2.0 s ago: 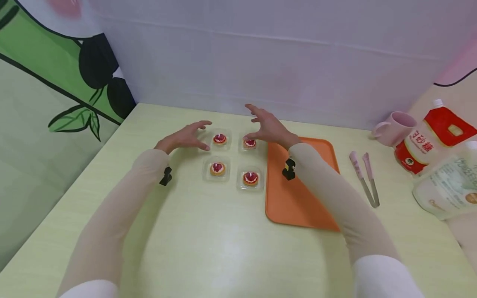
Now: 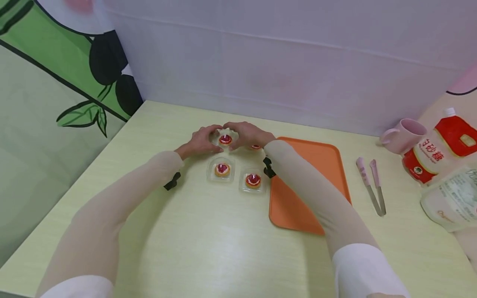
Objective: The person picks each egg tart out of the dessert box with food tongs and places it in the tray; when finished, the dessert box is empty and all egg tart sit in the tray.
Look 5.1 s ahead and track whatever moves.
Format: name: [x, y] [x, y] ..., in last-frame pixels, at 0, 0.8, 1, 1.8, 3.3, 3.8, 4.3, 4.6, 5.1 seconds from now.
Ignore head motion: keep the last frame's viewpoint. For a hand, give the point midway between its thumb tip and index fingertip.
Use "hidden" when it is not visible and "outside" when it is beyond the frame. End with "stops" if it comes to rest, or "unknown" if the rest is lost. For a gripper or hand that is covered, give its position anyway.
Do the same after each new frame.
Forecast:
clear plastic dessert box lid: [225, 138] [226, 137] [226, 137] [226, 136] [229, 131] [235, 127] [233, 120] [240, 111] [233, 108]
left hand: [216, 139] [218, 137] [218, 137] [217, 138] [217, 135] [218, 138] [218, 137] [217, 137] [205, 115]
right hand: [219, 139] [219, 138] [219, 138] [218, 138] [220, 132] [229, 129] [226, 121] [228, 110] [231, 102]

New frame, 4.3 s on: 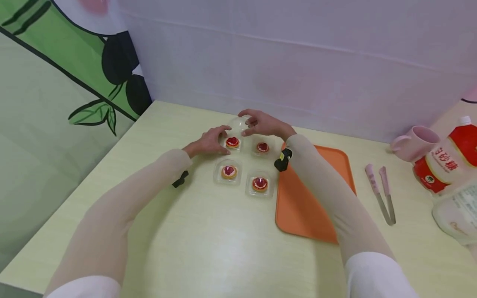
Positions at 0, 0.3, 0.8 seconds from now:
clear plastic dessert box lid: [241, 125] [248, 116] [241, 113]
left hand: [224, 140] [223, 141] [213, 118]
right hand: [233, 125] [236, 115] [239, 106]

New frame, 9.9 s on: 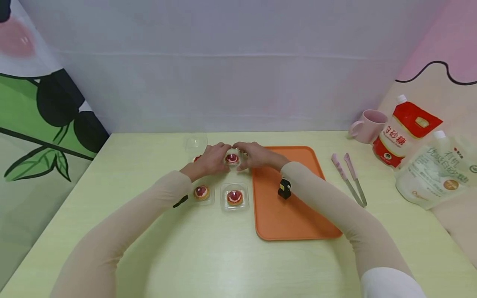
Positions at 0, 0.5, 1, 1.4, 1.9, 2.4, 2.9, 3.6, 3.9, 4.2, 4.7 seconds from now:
clear plastic dessert box lid: [233, 157] [233, 157] [232, 156] [233, 156] [232, 156] [233, 155] [235, 154] [242, 148] [246, 146] [246, 146] [242, 138]
left hand: [224, 158] [225, 158] [225, 158] [225, 158] [225, 159] [226, 158] [226, 157] [226, 158] [226, 159] [227, 160] [227, 138]
right hand: [228, 158] [227, 158] [227, 157] [227, 158] [227, 158] [227, 156] [228, 155] [240, 148] [243, 146] [243, 145] [241, 136]

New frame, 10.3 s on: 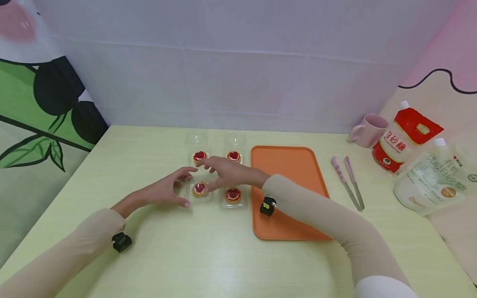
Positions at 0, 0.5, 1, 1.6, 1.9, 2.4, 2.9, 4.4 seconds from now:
clear plastic dessert box lid: [200, 189] [200, 187] [201, 186] [200, 186] [200, 185] [201, 185] [202, 183] [203, 160]
right hand: [193, 178] [191, 186] [192, 187] [194, 186] [194, 186] [192, 186] [191, 185] [197, 162]

